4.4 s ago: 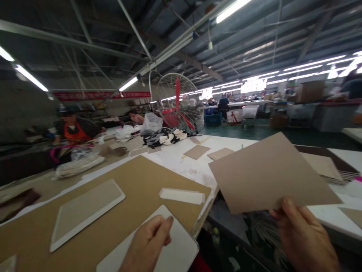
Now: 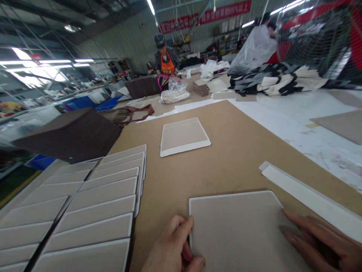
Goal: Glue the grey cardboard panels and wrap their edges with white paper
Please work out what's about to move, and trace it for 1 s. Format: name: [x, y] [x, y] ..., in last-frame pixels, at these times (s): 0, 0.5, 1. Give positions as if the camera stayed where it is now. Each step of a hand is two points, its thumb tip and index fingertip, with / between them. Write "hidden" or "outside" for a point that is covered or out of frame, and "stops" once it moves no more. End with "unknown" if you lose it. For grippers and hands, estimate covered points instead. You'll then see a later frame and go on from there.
left hand: [192, 264]/[199, 236] [192, 267]/[199, 237] [213, 268]/[228, 246]

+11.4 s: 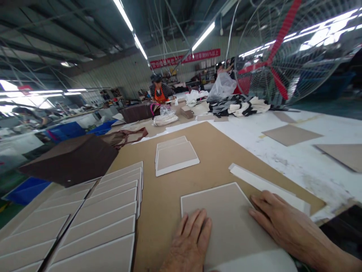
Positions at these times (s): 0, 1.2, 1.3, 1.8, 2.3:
right hand: [253, 208]/[251, 206] [243, 192]/[238, 188] [239, 192]/[236, 189] [236, 185]/[238, 188] [241, 188]/[236, 188]

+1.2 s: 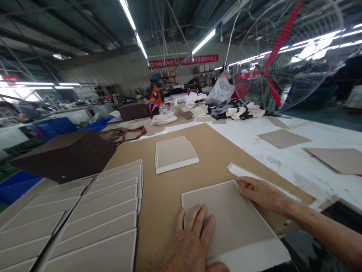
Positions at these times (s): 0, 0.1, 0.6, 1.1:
right hand: [241, 190]/[237, 186] [237, 190]/[234, 187] [235, 183]/[237, 186] [239, 186]/[234, 186]

